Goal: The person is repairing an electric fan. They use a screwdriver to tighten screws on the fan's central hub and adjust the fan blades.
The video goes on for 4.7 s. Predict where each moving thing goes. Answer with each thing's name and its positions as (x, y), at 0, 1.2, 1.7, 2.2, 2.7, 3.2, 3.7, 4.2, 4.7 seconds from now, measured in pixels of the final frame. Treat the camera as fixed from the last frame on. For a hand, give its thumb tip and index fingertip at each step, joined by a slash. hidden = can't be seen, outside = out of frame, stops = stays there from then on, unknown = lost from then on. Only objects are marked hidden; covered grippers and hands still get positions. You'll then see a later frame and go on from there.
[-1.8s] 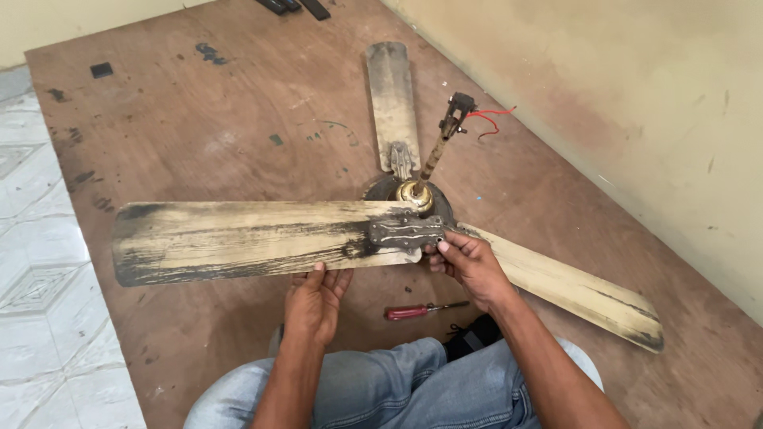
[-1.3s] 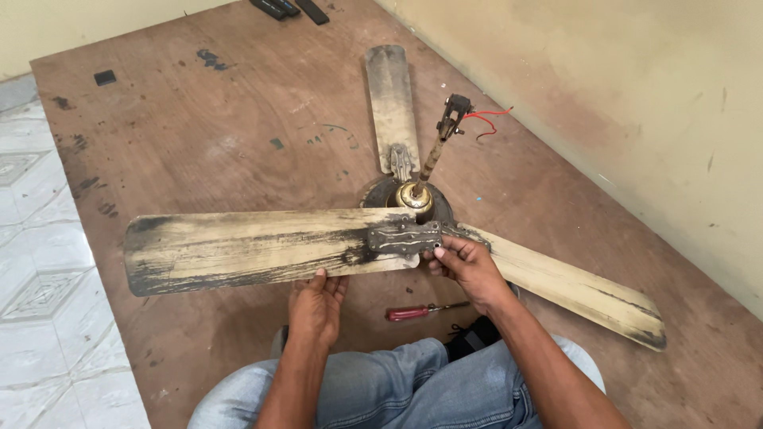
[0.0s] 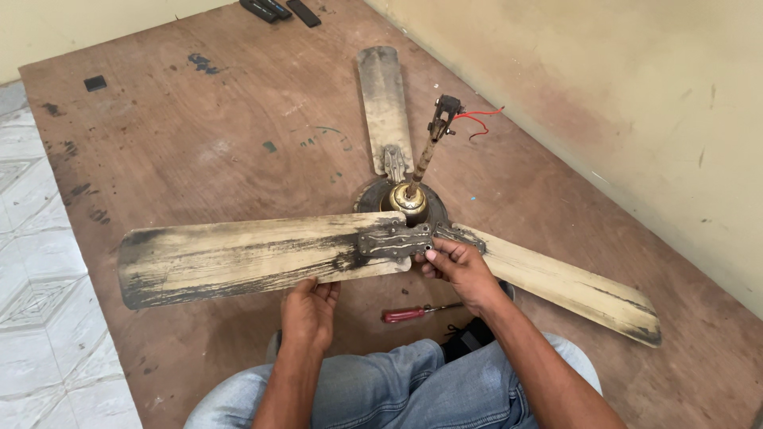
detached cream fan blade: (274, 254) (255, 262) (260, 247) stops

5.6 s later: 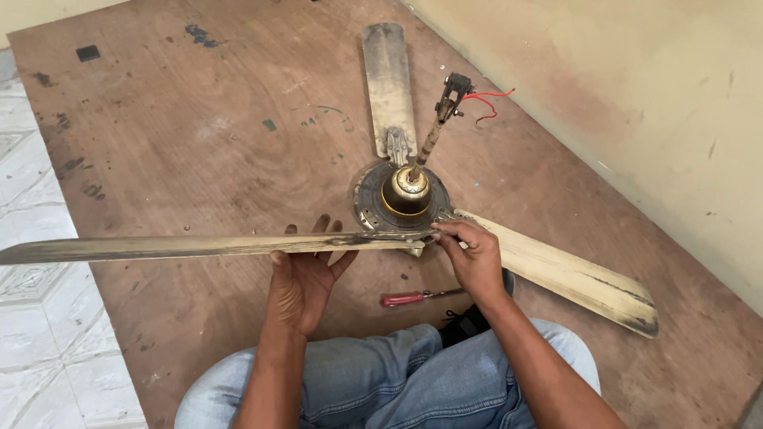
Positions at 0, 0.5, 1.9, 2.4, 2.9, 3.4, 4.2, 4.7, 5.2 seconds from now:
detached cream fan blade: (238, 245) (262, 233) (252, 235) (246, 238) (244, 240) (246, 241) (209, 275) (223, 295) (216, 295)
left hand: (276, 258)/(297, 228) (313, 242)/(315, 224) (277, 238)/(303, 225) (291, 241)/(303, 229) (291, 243)/(302, 231) (297, 243)/(303, 233) (305, 255)/(295, 245) (311, 261)/(304, 254) (315, 262)/(303, 257)
right hand: (438, 236)/(436, 226) (442, 227)/(437, 215) (431, 231)/(424, 237) (430, 234)/(423, 242) (427, 237)/(421, 244) (428, 236)/(422, 244) (416, 255)/(416, 253) (403, 280)/(400, 271) (394, 245)/(393, 241)

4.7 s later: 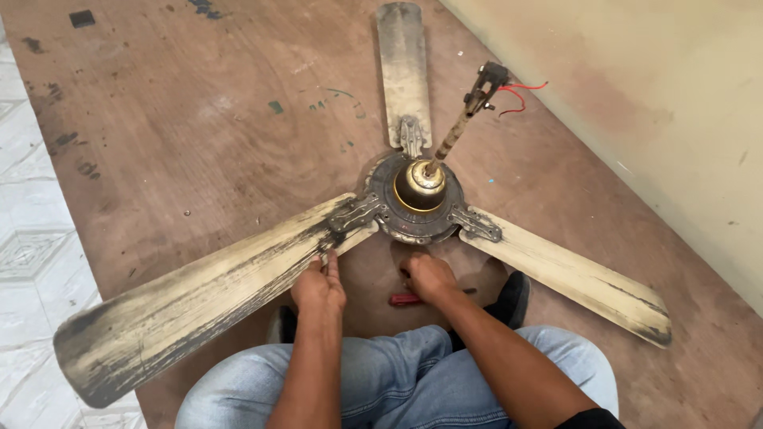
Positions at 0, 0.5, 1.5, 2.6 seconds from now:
right hand: (410, 281)/(408, 272) (403, 245)/(402, 240) (392, 215)/(389, 207) (388, 216)/(390, 210)

